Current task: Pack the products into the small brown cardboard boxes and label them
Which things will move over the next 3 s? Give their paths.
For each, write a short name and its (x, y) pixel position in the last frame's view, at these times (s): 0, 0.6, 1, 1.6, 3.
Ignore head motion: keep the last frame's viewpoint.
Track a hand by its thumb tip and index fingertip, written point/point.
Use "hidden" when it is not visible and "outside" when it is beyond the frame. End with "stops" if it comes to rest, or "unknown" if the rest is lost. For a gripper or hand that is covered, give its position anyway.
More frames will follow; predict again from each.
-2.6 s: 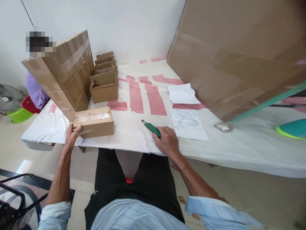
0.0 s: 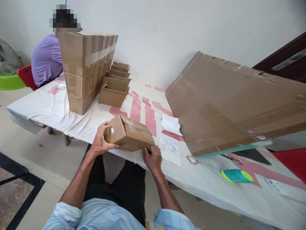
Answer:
small taped brown cardboard box: (130, 134) (125, 131) (121, 130) (118, 137) (118, 127)
small white sticker: (112, 130) (109, 129) (114, 130) (119, 133) (198, 134)
left hand: (119, 147)/(112, 128) (114, 145)/(108, 129) (117, 147)/(112, 129) (126, 147)/(115, 123) (107, 138)/(99, 119)
right hand: (145, 147)/(145, 148) (155, 138)/(150, 134) (130, 127)/(124, 125) (119, 127)/(117, 129) (199, 134)/(198, 137)

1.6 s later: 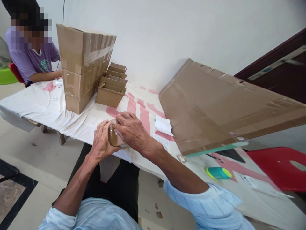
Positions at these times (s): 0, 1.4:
small taped brown cardboard box: (115, 136) (115, 127)
small white sticker: (116, 132) (188, 134)
left hand: (122, 147)/(113, 123) (104, 137)/(96, 118)
right hand: (116, 126)/(114, 129) (189, 135)/(188, 138)

